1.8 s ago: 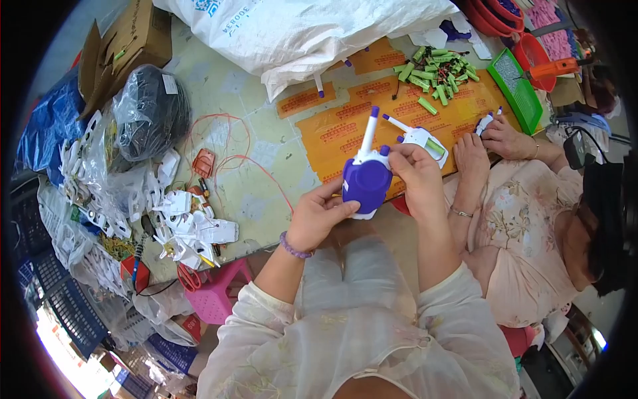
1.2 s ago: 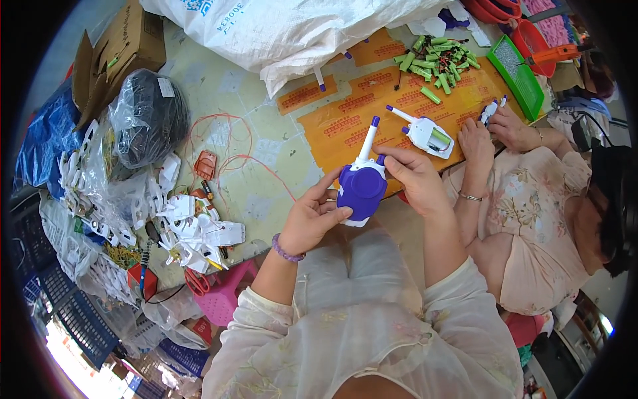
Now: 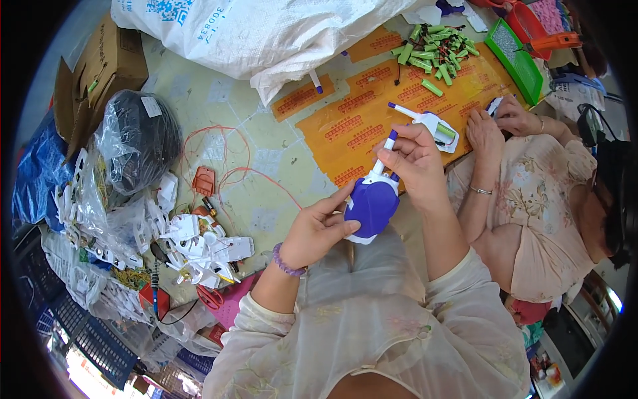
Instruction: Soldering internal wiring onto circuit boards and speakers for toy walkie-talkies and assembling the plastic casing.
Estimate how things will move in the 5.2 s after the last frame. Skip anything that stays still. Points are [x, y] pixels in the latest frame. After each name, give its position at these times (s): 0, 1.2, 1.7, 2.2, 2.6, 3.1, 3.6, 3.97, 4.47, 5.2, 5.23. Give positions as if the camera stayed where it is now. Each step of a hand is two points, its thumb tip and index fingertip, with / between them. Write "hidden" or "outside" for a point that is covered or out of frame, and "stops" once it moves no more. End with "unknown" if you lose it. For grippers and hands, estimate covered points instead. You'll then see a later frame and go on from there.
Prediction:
white and purple toy walkie-talkie: [372, 205] [360, 168] [372, 167] [335, 148] [335, 148] [335, 148] [335, 148] [335, 148] [335, 148] [374, 164] [373, 165]
white and purple toy walkie-talkie: [437, 132] [437, 132] [436, 133] [433, 130] [407, 138] [393, 149] [395, 144] [400, 157] [417, 190] [429, 154] [429, 153]
left hand: [356, 226]/[351, 182] [355, 191]/[336, 166] [383, 165]/[387, 154] [417, 153]/[399, 120] [393, 160]/[389, 122] [401, 180]/[382, 115] [402, 165]/[374, 116] [395, 175]/[388, 125] [426, 209]/[402, 172] [366, 177]/[377, 140] [363, 178]/[375, 139]
right hand: [384, 155]/[392, 126] [374, 191]/[382, 157] [431, 159]/[447, 138] [424, 159]/[454, 141] [400, 178]/[423, 154] [395, 190]/[409, 155] [421, 167]/[425, 140] [425, 153]/[422, 142] [429, 214]/[418, 167] [452, 145]/[425, 132] [451, 143]/[426, 131]

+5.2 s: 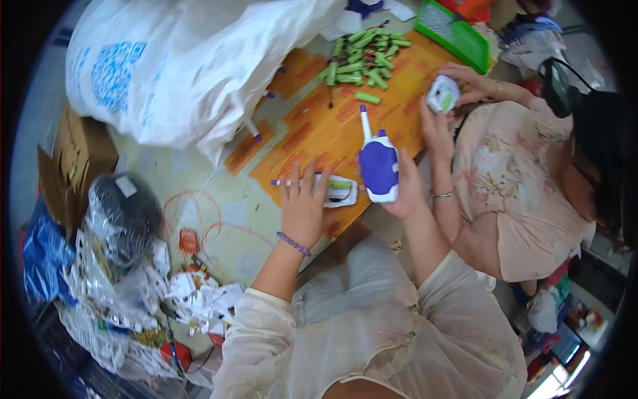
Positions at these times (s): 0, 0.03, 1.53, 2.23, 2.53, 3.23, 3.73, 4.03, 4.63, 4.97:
white and purple toy walkie-talkie: [332, 191] [332, 192] [302, 206] [298, 214] stops
white and purple toy walkie-talkie: [380, 168] [379, 166] [341, 188] stops
white and purple toy walkie-talkie: [443, 95] [443, 95] [391, 128] [340, 191] [338, 174] [347, 159] [350, 153] stops
left hand: [327, 205]/[325, 170] [326, 206]/[323, 168] [336, 216]/[332, 188] [347, 212]/[335, 161] [326, 195]/[313, 150] [363, 243]/[344, 204] [331, 300]/[325, 282] [324, 317]/[315, 303] [351, 357]/[342, 353] [363, 359]/[360, 356]
right hand: [402, 150]/[372, 146] [402, 149]/[373, 145] [366, 141]/[410, 125] [364, 178]/[357, 160] [367, 169]/[358, 157] [349, 178]/[355, 144] [347, 166]/[350, 140] [338, 181]/[344, 150] [332, 242]/[322, 223] [341, 320]/[331, 320]

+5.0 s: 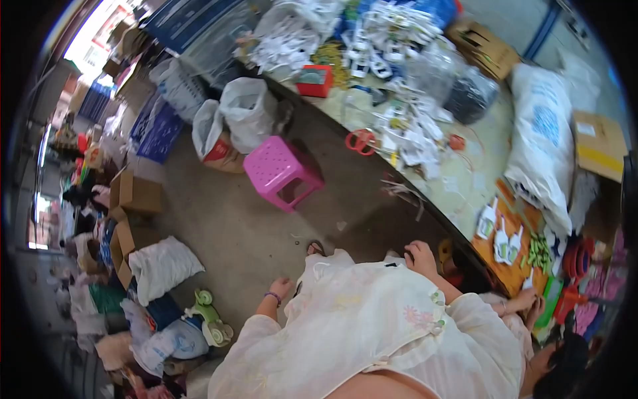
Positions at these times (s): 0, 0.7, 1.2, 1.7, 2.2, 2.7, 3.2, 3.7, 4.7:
left hand: [293, 282]/[288, 278] [269, 237]/[271, 240] [276, 162]/[275, 165] [279, 130]/[281, 133] [281, 121]/[282, 124] [288, 121]/[294, 121] [285, 120]/[291, 119] [303, 73]/[306, 66] [291, 69]/[294, 64]
right hand: [407, 253]/[408, 245] [347, 240]/[347, 238] [348, 210]/[349, 208] [312, 146]/[315, 149] [319, 152]/[325, 155] [330, 171]/[332, 169] [321, 168]/[322, 165] [299, 123]/[299, 115] [289, 75]/[290, 74]

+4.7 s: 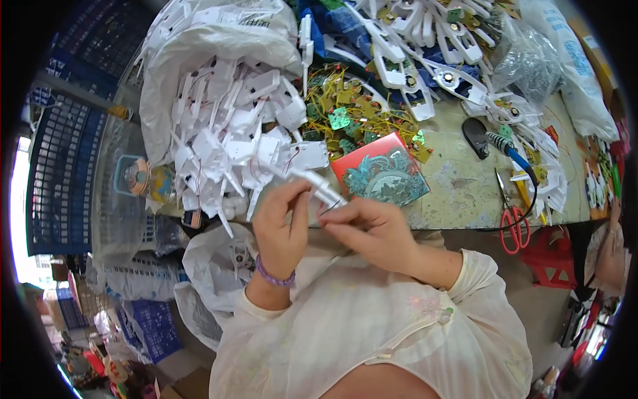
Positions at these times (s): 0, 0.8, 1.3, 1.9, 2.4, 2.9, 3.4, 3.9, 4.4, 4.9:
white back casing with red wires: [321, 190] [333, 201] [319, 212] [344, 228] [344, 239] [345, 221] [345, 225] [342, 223] [346, 224] [346, 234]
white front casing with speaker: [461, 42] [387, 50] [397, 21] [385, 143] [376, 145] [376, 145] [376, 145] [376, 145] [376, 145] [366, 139]
left hand: [305, 200]/[306, 185] [322, 182]/[325, 172] [320, 186]/[320, 181] [349, 213]/[353, 206] [358, 218]/[361, 211] [344, 207]/[347, 196] [349, 210]/[353, 198] [337, 195]/[343, 187] [348, 212]/[352, 203] [358, 205]/[363, 194]
right hand: [334, 229]/[327, 220] [392, 63]/[395, 54] [401, 24]/[402, 8] [392, 139]/[385, 124] [394, 229]/[392, 205] [390, 186]/[387, 172] [374, 210]/[376, 197] [376, 231]/[378, 220] [375, 209]/[378, 190] [388, 194]/[380, 155]

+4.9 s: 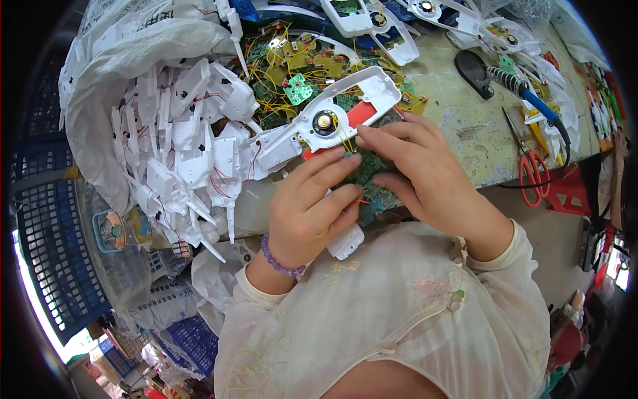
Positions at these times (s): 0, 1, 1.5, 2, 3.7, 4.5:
white front casing with speaker: [339, 112] [328, 118] stops
blue and black soldering iron: [531, 98] [564, 129] [453, 250] [436, 255] [448, 242] [450, 243]
right hand: [386, 177]/[364, 134] [587, 139]/[585, 135] [476, 291]/[489, 274] [458, 289]/[466, 278] [468, 296]/[477, 271] [499, 303]/[473, 268]

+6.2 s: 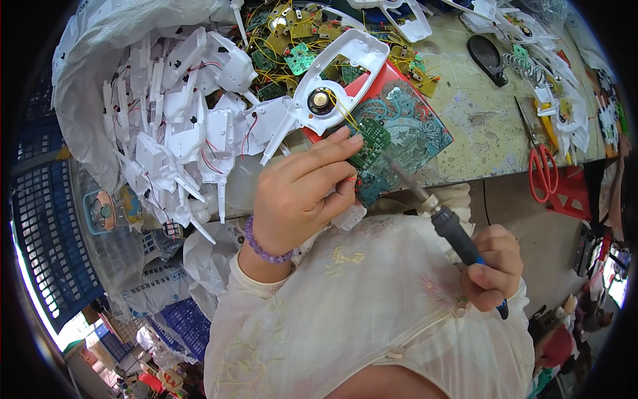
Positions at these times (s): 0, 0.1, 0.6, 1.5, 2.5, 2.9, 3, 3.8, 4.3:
white back casing with red wires: [348, 215] [348, 215] [347, 216] [333, 221] [346, 213] stops
blue and black soldering iron: [455, 233] [462, 227] [402, 110] [389, 111] [415, 134] [466, 225] [462, 228] [454, 220] [453, 223]
right hand: [479, 305]/[465, 272] [479, 305]/[475, 266] [385, 189]/[381, 157] [379, 180]/[376, 147] [415, 212]/[423, 164] [509, 272]/[494, 252] [504, 272]/[489, 253] [502, 258]/[482, 242] [500, 264]/[480, 248]

